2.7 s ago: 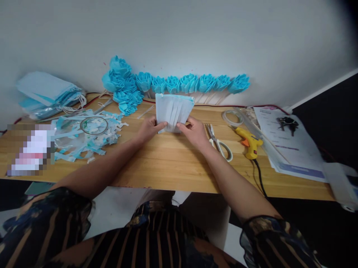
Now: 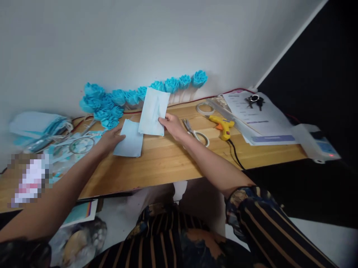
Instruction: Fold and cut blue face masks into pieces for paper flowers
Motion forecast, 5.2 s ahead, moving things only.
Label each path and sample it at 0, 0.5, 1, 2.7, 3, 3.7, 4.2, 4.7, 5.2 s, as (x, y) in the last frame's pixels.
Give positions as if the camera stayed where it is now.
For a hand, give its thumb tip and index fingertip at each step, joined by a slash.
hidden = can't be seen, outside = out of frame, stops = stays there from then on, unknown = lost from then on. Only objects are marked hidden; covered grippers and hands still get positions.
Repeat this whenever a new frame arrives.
light blue face mask: (154, 112) (149, 118) (155, 130) (149, 116) (148, 115) (143, 110) (145, 113) (150, 114) (151, 114)
right hand: (158, 119)/(157, 120) (151, 122)/(151, 123) (157, 115)/(157, 110) unknown

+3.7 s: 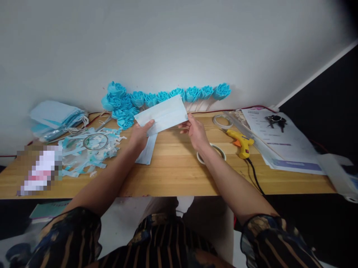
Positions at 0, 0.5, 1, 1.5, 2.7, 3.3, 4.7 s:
light blue face mask: (162, 115) (164, 118) (168, 120) (170, 120) (163, 133) (161, 129) (160, 130)
white-handled scissors: (212, 151) (212, 151) (212, 151) (212, 151) (212, 151) (204, 142) (186, 130)
left hand: (155, 120)/(151, 116) (157, 121)/(153, 119) (155, 118)/(157, 119) (151, 114)/(156, 117) (163, 133)/(163, 128) (161, 125)/(161, 125) (163, 129)/(162, 128)
right hand: (187, 112)/(181, 118) (185, 114)/(181, 119) (184, 115)/(182, 121) (186, 114)/(184, 122) (184, 120)/(182, 119) (202, 140)/(202, 131) (182, 137)/(175, 131)

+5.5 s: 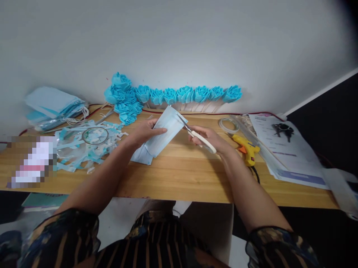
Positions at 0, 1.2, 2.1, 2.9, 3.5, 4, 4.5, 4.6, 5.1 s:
light blue face mask: (164, 131) (164, 132) (163, 133) (162, 135) (162, 135) (152, 128) (162, 134) (162, 134) (164, 137)
left hand: (169, 130)/(168, 128) (165, 121)/(160, 129) (168, 128)/(163, 131) (168, 131)/(164, 131) (168, 130)/(164, 130) (159, 118)/(157, 118) (168, 129)/(163, 130) (168, 130)/(163, 130) (170, 133)/(167, 133)
right hand: (189, 139)/(181, 131) (189, 140)/(181, 132) (188, 143)/(181, 134) (188, 141)/(179, 135) (188, 142)/(178, 136) (190, 140)/(179, 136) (191, 140)/(179, 134) (191, 140)/(179, 134) (189, 142)/(183, 139)

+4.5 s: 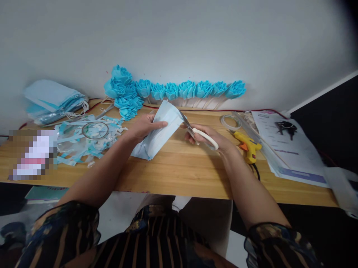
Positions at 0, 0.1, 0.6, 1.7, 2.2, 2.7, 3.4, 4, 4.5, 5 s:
left hand: (169, 125)/(164, 125) (169, 125)/(164, 126) (171, 129)/(168, 128) (172, 129)/(168, 128) (172, 130)/(168, 128) (171, 129)/(169, 128) (170, 125)/(168, 126) (171, 126)/(169, 127) (174, 129)/(171, 128) (175, 129)/(171, 129)
right hand: (192, 135)/(180, 130) (193, 136)/(180, 130) (190, 137)/(184, 135) (186, 137)/(182, 135) (186, 137)/(182, 134) (187, 137)/(184, 136) (183, 140)/(177, 133) (183, 139)/(178, 135) stops

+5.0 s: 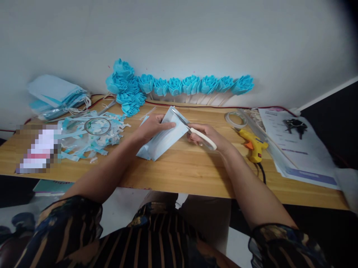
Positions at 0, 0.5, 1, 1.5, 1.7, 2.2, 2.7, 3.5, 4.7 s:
left hand: (178, 126)/(174, 126) (178, 126)/(174, 126) (170, 109)/(169, 121) (177, 124)/(172, 127) (178, 125)/(174, 128) (178, 125)/(175, 126) (176, 121)/(173, 125) (173, 116)/(166, 123) (174, 122)/(170, 125)

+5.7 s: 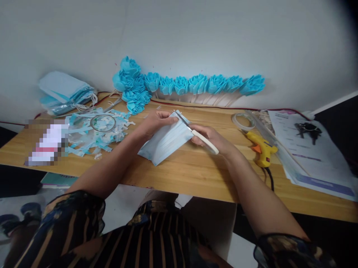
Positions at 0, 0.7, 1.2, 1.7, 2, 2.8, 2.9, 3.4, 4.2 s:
light blue face mask: (169, 138) (168, 139) (168, 138) (169, 138) (168, 137) (164, 127) (166, 129) (170, 143) (166, 131)
white-handled scissors: (196, 133) (197, 133) (198, 133) (197, 133) (196, 133) (200, 129) (202, 127) (205, 123) (204, 130)
left hand: (180, 121)/(174, 124) (180, 122)/(174, 125) (180, 122)/(174, 124) (180, 120)/(175, 124) (178, 119)/(173, 123) (169, 106)/(167, 110) (170, 107)/(168, 112) (184, 125)/(178, 128) (173, 110)/(170, 117)
right hand: (188, 140)/(183, 135) (188, 141)/(181, 134) (187, 140)/(181, 133) (187, 140)/(181, 133) (186, 141)/(181, 131) (190, 134)/(184, 128) (192, 130)/(187, 126) (191, 130)/(194, 116) (192, 136)/(188, 131)

